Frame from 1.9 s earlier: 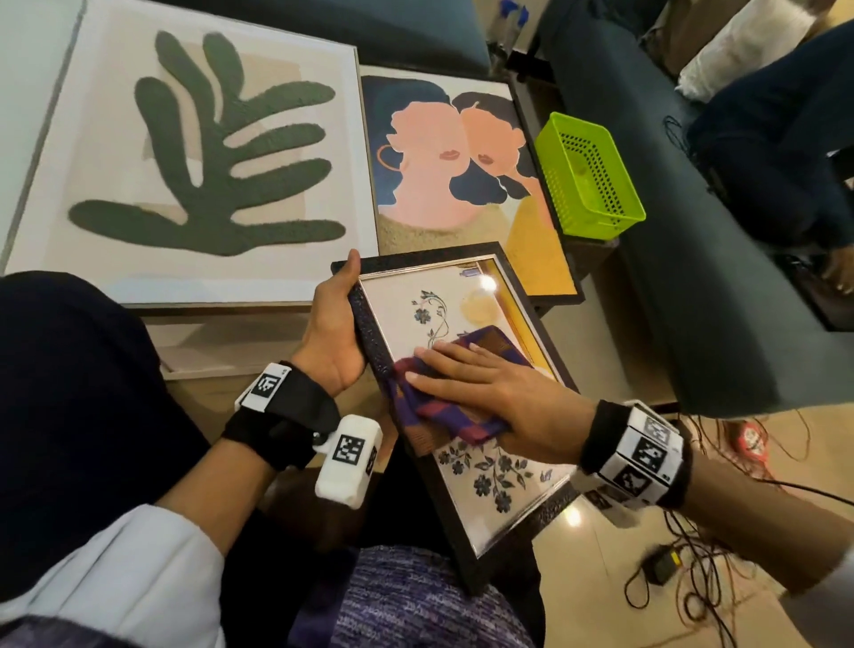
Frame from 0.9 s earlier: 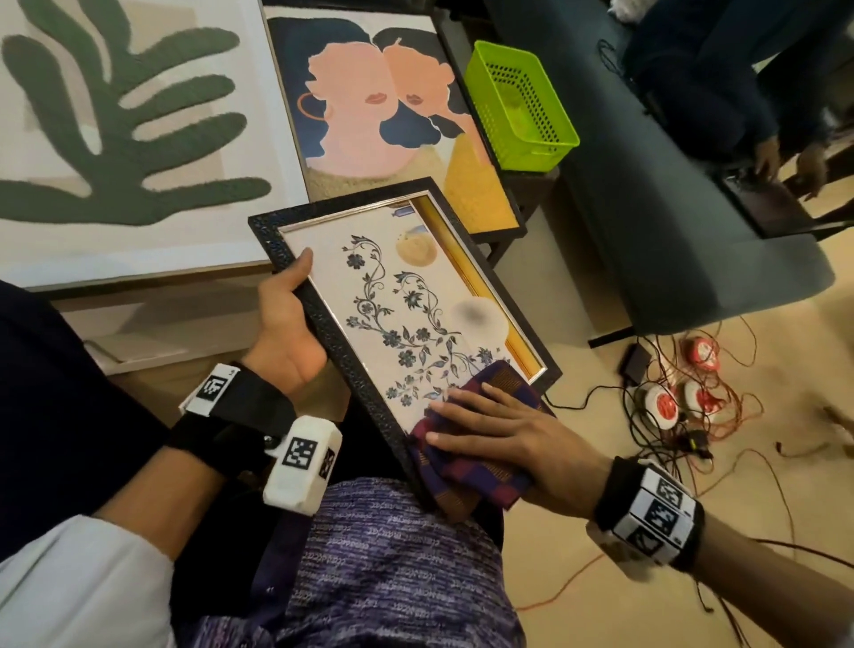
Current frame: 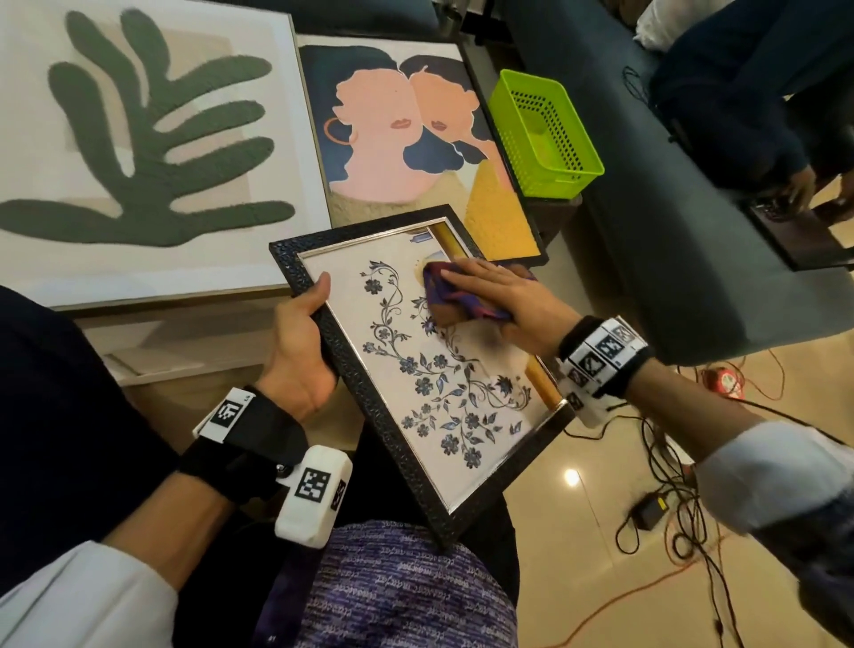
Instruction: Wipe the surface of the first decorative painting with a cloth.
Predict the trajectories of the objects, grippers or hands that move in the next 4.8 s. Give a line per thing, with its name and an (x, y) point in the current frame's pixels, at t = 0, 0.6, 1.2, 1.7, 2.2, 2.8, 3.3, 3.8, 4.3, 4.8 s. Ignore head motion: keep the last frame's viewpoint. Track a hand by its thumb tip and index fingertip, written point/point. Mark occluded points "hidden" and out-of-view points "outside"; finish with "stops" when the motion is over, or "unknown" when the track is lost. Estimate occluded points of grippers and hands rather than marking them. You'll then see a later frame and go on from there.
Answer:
small black-framed floral painting: (427, 354) (427, 361) (423, 351) (427, 353) (435, 372) (437, 370) (437, 374) (437, 373) (447, 385) (450, 386)
purple checkered cloth: (467, 291) (393, 267) (466, 453) (481, 442) (422, 433) (378, 332) (358, 283) (360, 262) (351, 265) (473, 262)
left hand: (331, 278)/(363, 274) (326, 277)/(359, 273) (326, 274)/(359, 274) (330, 264)/(360, 268) (343, 277)/(373, 279) (321, 302)/(366, 303) (292, 277)/(352, 281) (349, 357)/(369, 299) (361, 336)/(371, 301) (363, 337)/(365, 291)
right hand: (492, 317)/(450, 269) (422, 296)/(372, 249) (477, 481)/(423, 432) (488, 459)/(447, 412) (425, 465)/(377, 417) (392, 367)/(334, 327) (392, 308)/(322, 271) (392, 291)/(325, 240) (371, 296)/(313, 247) (498, 298)/(466, 243)

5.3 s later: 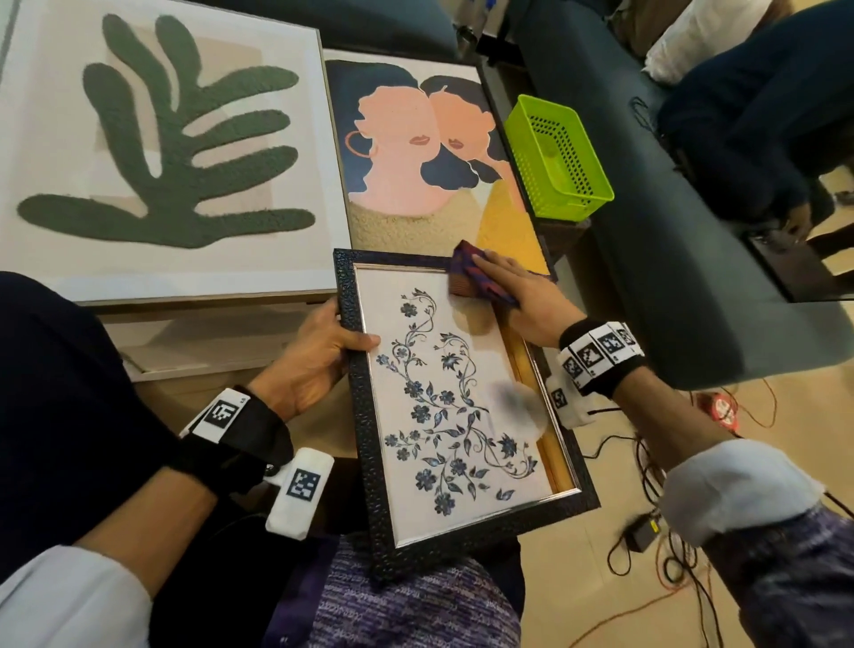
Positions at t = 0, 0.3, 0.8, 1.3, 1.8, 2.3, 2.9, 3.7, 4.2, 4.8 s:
small black-framed floral painting: (454, 398) (451, 402) (440, 390) (437, 386) (442, 383) (449, 376) (452, 395) (453, 395) (450, 393) (451, 402)
purple checkered cloth: (480, 274) (501, 299) (555, 462) (552, 563) (531, 587) (424, 584) (388, 386) (387, 269) (529, 302) (598, 358)
left hand: (376, 347)/(378, 302) (375, 350)/(377, 306) (373, 345)/(380, 305) (369, 346)/(382, 310) (368, 349)/(374, 310) (365, 351)/(374, 311) (335, 298)/(373, 302) (350, 354)/(368, 311) (351, 353)/(374, 313) (354, 365)/(374, 331)
right hand: (515, 313)/(478, 258) (546, 343)/(500, 288) (590, 519)/(552, 440) (572, 613)/(546, 527) (543, 620)/(506, 538) (437, 625)/(361, 560) (401, 411)/(341, 368) (413, 297)/(361, 245) (550, 334)/(524, 295) (598, 366)/(588, 348)

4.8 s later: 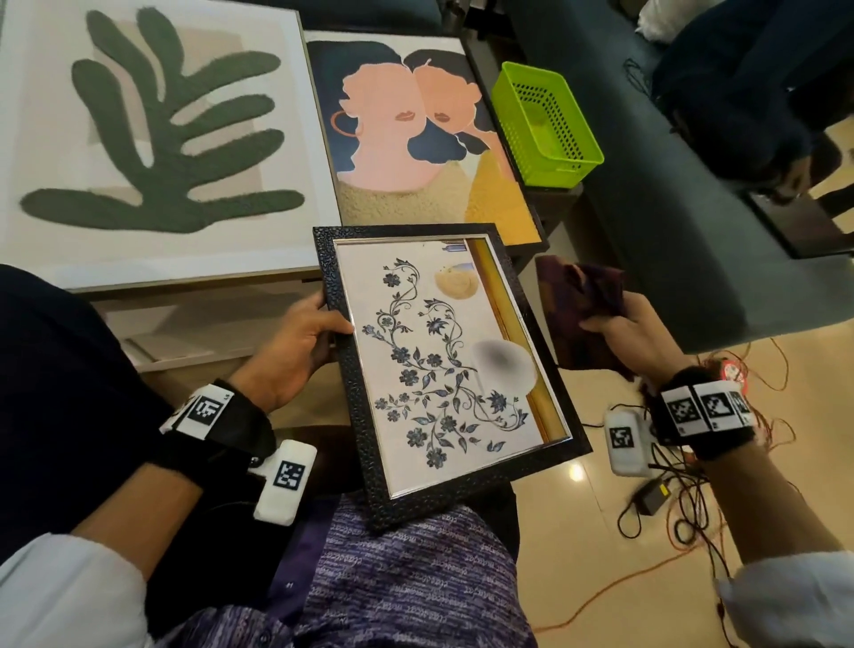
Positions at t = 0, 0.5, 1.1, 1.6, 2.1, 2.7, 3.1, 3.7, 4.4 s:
small black-framed floral painting: (443, 363) (442, 355) (470, 215) (473, 176) (464, 211) (445, 217) (373, 181) outside outside
purple checkered cloth: (583, 311) (544, 280) (587, 118) (535, 110) (540, 123) stops
left hand: (347, 332)/(364, 299) (360, 313)/(365, 279) (387, 178)/(395, 151) (390, 150)/(393, 130) (390, 183)/(393, 162) (371, 183)/(378, 160) (271, 138)/(283, 127) outside outside
right hand: (584, 320)/(573, 303) (555, 289)/(537, 264) (599, 111)/(592, 111) (546, 108)/(555, 109) (561, 107)/(553, 117) (526, 227)/(521, 236) (468, 206)/(462, 188) (133, 83)/(125, 72) outside

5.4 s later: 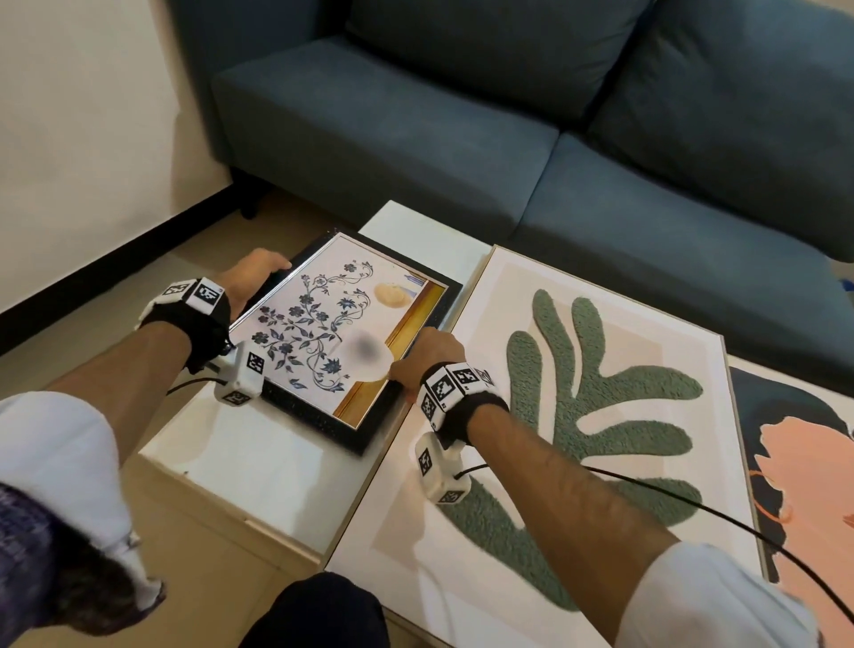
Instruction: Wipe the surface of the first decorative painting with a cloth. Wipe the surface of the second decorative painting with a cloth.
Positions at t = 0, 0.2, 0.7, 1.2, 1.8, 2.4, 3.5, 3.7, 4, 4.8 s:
large green leaf painting: (567, 434) (567, 434) (567, 434) (567, 434) (509, 412) (522, 429) (733, 489) (771, 568) outside outside
left hand: (283, 270)/(292, 285) (288, 272)/(294, 290) (363, 280)/(352, 290) (467, 410)/(436, 406) (457, 397)/(415, 375) (478, 400)/(456, 405) (685, 603)/(662, 597) outside unknown
right hand: (391, 367)/(413, 361) (397, 367)/(416, 361) (485, 407)/(486, 400) (702, 534)/(703, 545) (740, 534)/(740, 565) (766, 540)/(761, 545) outside outside outside outside

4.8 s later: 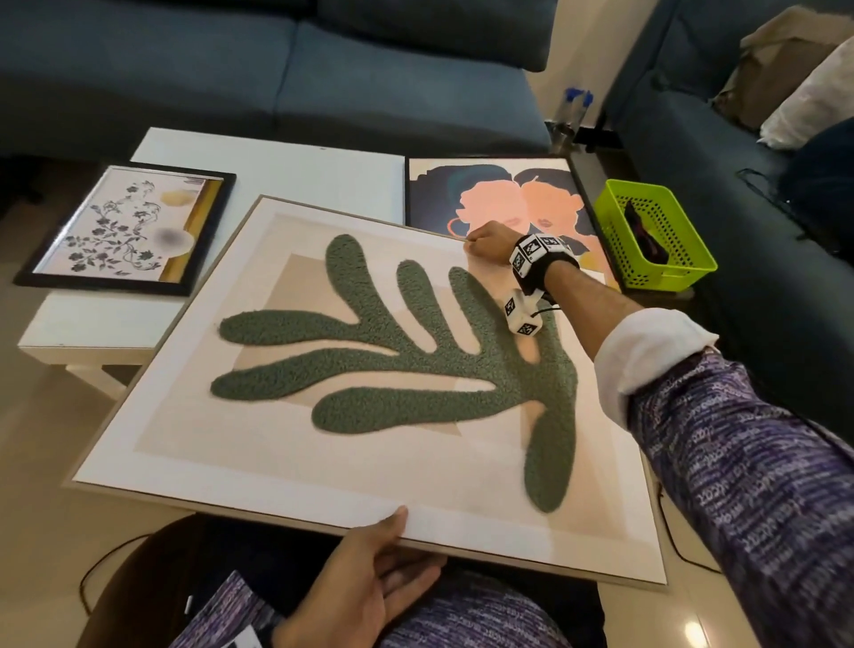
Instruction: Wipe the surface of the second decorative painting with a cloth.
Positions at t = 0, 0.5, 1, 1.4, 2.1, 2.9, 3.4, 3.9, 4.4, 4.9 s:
large green leaf painting: (407, 363) (403, 386) (397, 385) (392, 382) (398, 385) (406, 389) (402, 393) (387, 387) stops
left hand: (416, 514)/(425, 522) (425, 539)/(449, 589) (410, 548)/(440, 607) (425, 558)/(445, 592) (271, 373)/(258, 345) (218, 352)/(207, 364) (259, 338)/(220, 317) (373, 357)/(360, 319) (451, 369)/(435, 322) (453, 372)/(431, 342)
right hand: (474, 248)/(485, 257) (463, 273)/(473, 283) (455, 277)/(450, 275) (457, 288)/(455, 286) (450, 309)/(446, 296) (459, 324)/(453, 298) (492, 321)/(487, 303) (577, 274)/(578, 269) (656, 250)/(658, 249) (642, 259)/(648, 249)

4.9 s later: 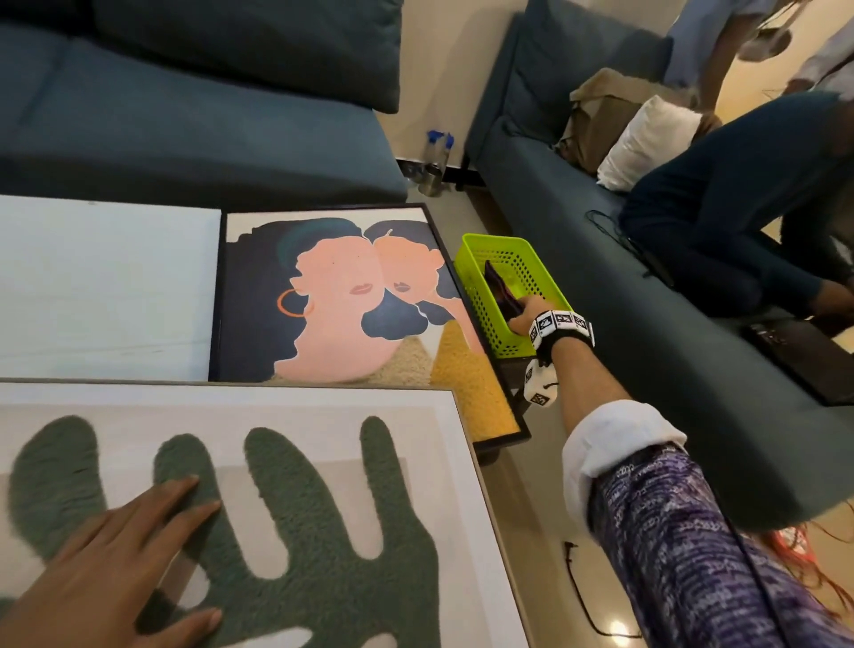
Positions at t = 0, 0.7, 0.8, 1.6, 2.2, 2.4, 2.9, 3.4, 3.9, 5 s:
purple checkered cloth: (504, 291) (527, 242) (496, 250) (70, 569) outside outside outside outside outside outside
large green leaf painting: (153, 588) (153, 588) (153, 588) (153, 588) (153, 588) (153, 588) (153, 588) (204, 538) (206, 543) (228, 553)
left hand: (225, 606)/(213, 522) (208, 614)/(195, 539) (200, 621)/(215, 506) outside outside outside outside outside outside outside
right hand: (508, 326)/(514, 312) (538, 287)/(533, 276) (521, 307)/(514, 290) (151, 583)/(128, 540) outside outside outside outside outside unknown

